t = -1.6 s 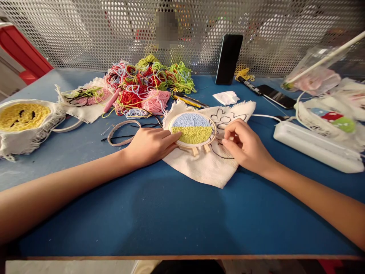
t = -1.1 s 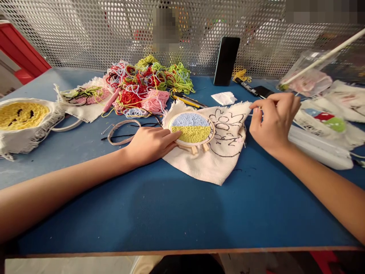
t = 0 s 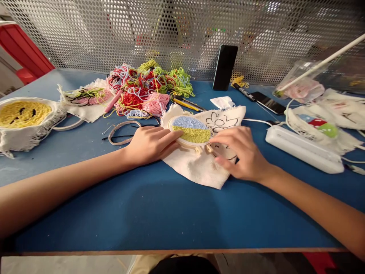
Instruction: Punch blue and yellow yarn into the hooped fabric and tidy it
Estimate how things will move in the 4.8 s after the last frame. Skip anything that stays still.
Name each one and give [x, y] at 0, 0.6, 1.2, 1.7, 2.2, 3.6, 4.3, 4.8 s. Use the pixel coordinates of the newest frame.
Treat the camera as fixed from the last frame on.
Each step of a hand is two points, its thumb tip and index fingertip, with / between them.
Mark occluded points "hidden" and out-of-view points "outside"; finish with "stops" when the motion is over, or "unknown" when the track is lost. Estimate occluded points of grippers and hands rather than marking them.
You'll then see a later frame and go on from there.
outer wooden hoop with clamp: [192, 131] [193, 128] [188, 133] [190, 132] [201, 125] [263, 102] [253, 115] [252, 119]
left hand: [176, 144]/[182, 133] [177, 143]/[185, 129] [191, 159]/[185, 148] [185, 153]/[187, 136] [172, 139]/[182, 128] [172, 133]/[172, 124] [174, 118]/[176, 122] [188, 109]/[184, 114]
right hand: [216, 153]/[212, 141] [216, 151]/[209, 144] [199, 156]/[199, 133] [201, 152]/[200, 126] [209, 145]/[207, 116] [257, 114]/[265, 103] [243, 120]/[245, 107] [213, 114]/[207, 108]

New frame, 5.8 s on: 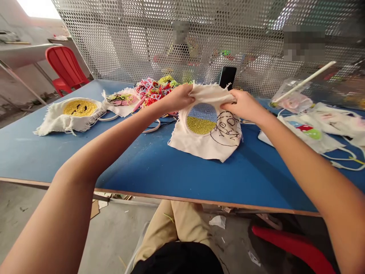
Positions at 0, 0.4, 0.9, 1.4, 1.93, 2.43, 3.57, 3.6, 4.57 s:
white fabric with blue and yellow yarn circle: [206, 126] [206, 128] [202, 137] [202, 139] [195, 142] [199, 142] [205, 130] [205, 130] [218, 139]
inner wooden hoop ring: hidden hidden [206, 115] [206, 115] [199, 111] [165, 77] [170, 109] [170, 110] [170, 117]
left hand: [192, 100]/[195, 97] [191, 104]/[193, 103] [183, 121]/[190, 120] [184, 118]/[195, 115] [191, 98]/[189, 105] [151, 63]/[156, 72] unknown
right hand: [222, 107]/[222, 99] [225, 109]/[226, 109] [219, 137]/[217, 137] [212, 148]/[215, 151] [206, 165]/[198, 163] [205, 169]/[199, 169] [218, 92]/[216, 96] [218, 91]/[217, 95] unknown

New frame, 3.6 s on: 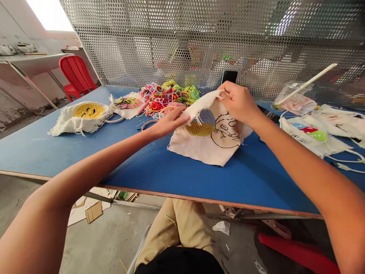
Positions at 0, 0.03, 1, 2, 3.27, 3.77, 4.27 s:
white fabric with blue and yellow yarn circle: [206, 131] [206, 131] [219, 140] [185, 126] [211, 148] [206, 152] [207, 151]
inner wooden hoop ring: [173, 111] [173, 112] [172, 119] hidden hidden hidden hidden

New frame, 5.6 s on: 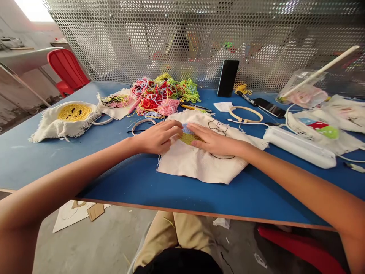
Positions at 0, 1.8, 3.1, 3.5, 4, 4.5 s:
white fabric with blue and yellow yarn circle: [204, 149] [211, 147] [207, 130] [209, 130] [213, 130] [213, 129]
inner wooden hoop ring: hidden hidden [192, 136] [193, 133] [198, 127] [197, 129]
left hand: [175, 142]/[184, 136] [179, 133]/[191, 130] [185, 141]/[184, 139] [187, 138]/[185, 136] [195, 131]/[198, 116] [195, 133]/[191, 126]
right hand: [192, 145]/[186, 126] [191, 134]/[181, 124] [207, 123]/[210, 127] [200, 119]/[201, 124] [199, 138]/[196, 122] [204, 135]/[207, 131]

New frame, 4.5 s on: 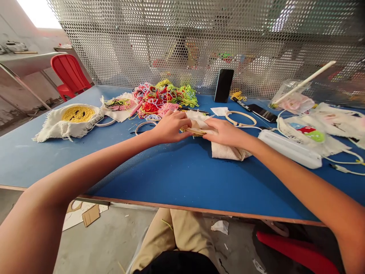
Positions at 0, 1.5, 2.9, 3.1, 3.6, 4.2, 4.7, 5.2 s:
white fabric with blue and yellow yarn circle: [210, 131] [208, 124] [208, 131] [207, 133] [209, 144] [201, 148] [204, 149] [201, 149]
left hand: [193, 134]/[190, 128] [194, 126]/[187, 125] [188, 142]/[186, 135] [187, 143]/[188, 135] [179, 135]/[181, 120] [153, 144]/[157, 150] [183, 141]/[183, 125] [183, 148]/[181, 126]
right hand: [202, 137]/[204, 133] [215, 136]/[201, 124] [225, 127]/[215, 122] [223, 131]/[211, 126] [208, 128]/[200, 130] [189, 146]/[185, 124] [182, 142]/[181, 122] [199, 150]/[194, 125]

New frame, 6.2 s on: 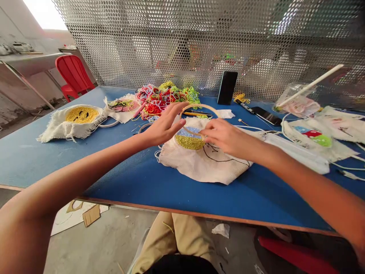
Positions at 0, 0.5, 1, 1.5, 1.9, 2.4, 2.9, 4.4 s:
outer wooden hoop with clamp: [198, 120] [193, 137] [193, 138] [194, 139] [193, 140] [193, 139] [193, 139] [192, 143]
left hand: [186, 122]/[190, 106] [190, 143]/[186, 126] [191, 148]/[188, 127] [193, 148]/[192, 127] [188, 155]/[191, 125] [189, 155]/[188, 122] [192, 143]/[193, 126] [200, 148]/[199, 135]
right hand: [205, 139]/[201, 141] [197, 142]/[196, 121] [201, 147]/[199, 127] [200, 148]/[200, 124] [203, 153]/[201, 124] [202, 155]/[201, 123] [202, 156]/[205, 118] [202, 156]/[192, 129]

